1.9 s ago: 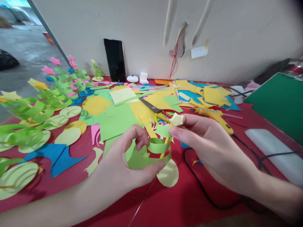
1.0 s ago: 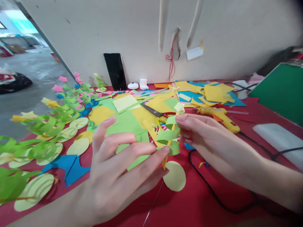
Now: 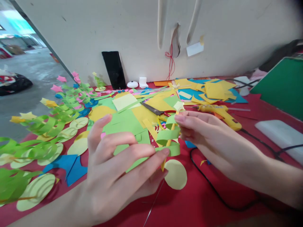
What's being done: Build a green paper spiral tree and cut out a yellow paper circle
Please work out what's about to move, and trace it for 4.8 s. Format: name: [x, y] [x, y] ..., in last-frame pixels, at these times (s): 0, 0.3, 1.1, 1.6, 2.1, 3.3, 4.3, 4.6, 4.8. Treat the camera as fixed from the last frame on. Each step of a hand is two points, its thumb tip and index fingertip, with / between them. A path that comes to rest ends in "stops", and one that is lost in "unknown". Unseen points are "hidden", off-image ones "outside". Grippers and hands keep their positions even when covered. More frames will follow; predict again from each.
green paper spiral tree with star top: [169, 134] [169, 135] [170, 135] [170, 135] [169, 135] [167, 134] [168, 128] [172, 119] [175, 118]
left hand: [156, 160]/[165, 156] [158, 160]/[162, 162] [158, 158]/[165, 157] [158, 158]/[166, 157] [158, 160]/[163, 158] [156, 157]/[163, 159] [156, 154]/[156, 171] [151, 154]/[138, 181] [146, 139]/[150, 132]
right hand: [178, 118]/[178, 121] [177, 119]/[176, 122] [177, 120]/[176, 119] [176, 119]/[173, 119] [176, 122]/[176, 122] [177, 117]/[174, 119] [184, 116]/[192, 123] [194, 103]/[200, 110] [196, 99]/[204, 109]

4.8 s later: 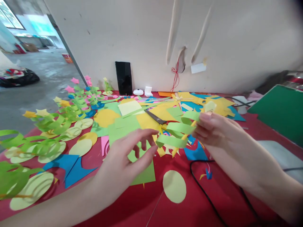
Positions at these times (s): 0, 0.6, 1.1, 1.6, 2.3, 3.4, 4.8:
green paper spiral tree with star top: [181, 130] [172, 136] [171, 136] [171, 132] [176, 133] [172, 140] [174, 135]
left hand: [152, 146]/[156, 140] [163, 158]/[167, 171] [163, 158]/[167, 173] [163, 163]/[164, 170] [156, 150]/[158, 145] [157, 176]/[172, 147] [151, 183]/[171, 157]
right hand: [202, 115]/[208, 125] [189, 124]/[193, 133] [187, 125]/[190, 129] [188, 121]/[192, 130] [191, 120]/[189, 123] [184, 128]/[184, 131] [192, 121]/[190, 124]

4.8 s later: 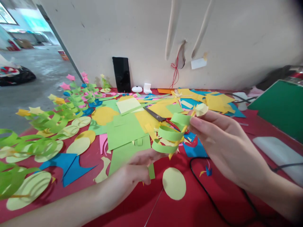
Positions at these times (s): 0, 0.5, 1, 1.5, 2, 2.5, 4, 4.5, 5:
green paper spiral tree with star top: [174, 132] [177, 131] [183, 148] [186, 170] [182, 171] [182, 173] [188, 173] [181, 170] [181, 169]
pale yellow paper circle: [174, 183] [174, 183] [176, 187] [177, 184] [178, 185] [178, 183] [177, 177] stops
yellow hot glue gun: [221, 126] [221, 126] [221, 126] [221, 126] [221, 126] [221, 126] [221, 126] [223, 125] [226, 122]
left hand: [151, 181]/[171, 155] [159, 168]/[166, 153] [156, 184]/[177, 197] [160, 190]/[173, 194] [161, 188]/[174, 194] [164, 187]/[175, 191] [184, 174]/[182, 177] [181, 173]/[178, 177] [180, 174]/[177, 178]
right hand: [192, 117]/[190, 121] [192, 116]/[190, 119] [191, 140]/[195, 140] [196, 167]/[202, 167] [189, 163]/[196, 165] [190, 168]/[194, 169] [197, 177]/[194, 169] [227, 132]/[230, 126] [229, 128]/[227, 127]

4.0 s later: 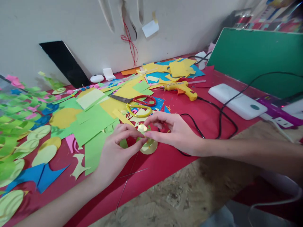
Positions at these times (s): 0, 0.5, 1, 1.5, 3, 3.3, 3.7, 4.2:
green paper spiral tree with star top: [145, 136] [144, 136] [144, 135] [143, 134] [140, 129] stops
yellow hot glue gun: [183, 89] [183, 88] [184, 84] hidden [175, 121] [175, 120] [176, 119] [181, 118]
left hand: [145, 138]/[144, 141] [145, 138]/[142, 142] [144, 139]/[141, 144] [143, 136]/[142, 139] [141, 133]/[140, 137] stops
right hand: [146, 135]/[145, 130] [187, 93]/[189, 87] [187, 88]/[187, 88] unknown

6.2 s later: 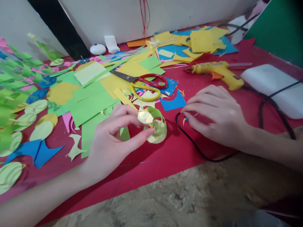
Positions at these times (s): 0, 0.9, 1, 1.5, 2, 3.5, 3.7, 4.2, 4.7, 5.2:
left hand: [149, 132]/[148, 132] [152, 129]/[152, 128] [152, 130]/[152, 129] [153, 129]/[152, 130] [153, 130]/[152, 129] [156, 133]/[149, 134] [157, 132]/[153, 131] [155, 132]/[153, 133] [156, 131]/[153, 136] [155, 128]/[157, 131]
right hand: [186, 114]/[184, 114] [179, 140]/[171, 137] [179, 140]/[171, 137] [180, 140]/[171, 137] [179, 140]/[170, 137] [180, 140]/[170, 138] [180, 140]/[170, 138] [179, 140]/[170, 138] [178, 138]/[171, 138] [186, 142]/[178, 142]

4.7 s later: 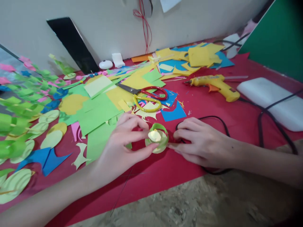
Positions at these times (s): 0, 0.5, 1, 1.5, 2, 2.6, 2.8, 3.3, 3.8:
green paper spiral tree with star top: [157, 136] [156, 137] [155, 135] [155, 136] [152, 136] [151, 137] [150, 137] stops
left hand: [156, 141]/[153, 146] [155, 139]/[157, 142] [156, 143]/[155, 142] [156, 143]/[153, 142] [155, 141]/[154, 140] [152, 142]/[150, 140] [148, 139]/[147, 138] [125, 161]/[127, 191] unknown
right hand: [178, 149]/[171, 148] [184, 153]/[178, 153] [174, 151]/[165, 146] [174, 148]/[167, 145] [161, 137]/[152, 128] [161, 134]/[154, 135] [161, 134]/[154, 135] [162, 135]/[153, 135] [161, 132]/[153, 132]

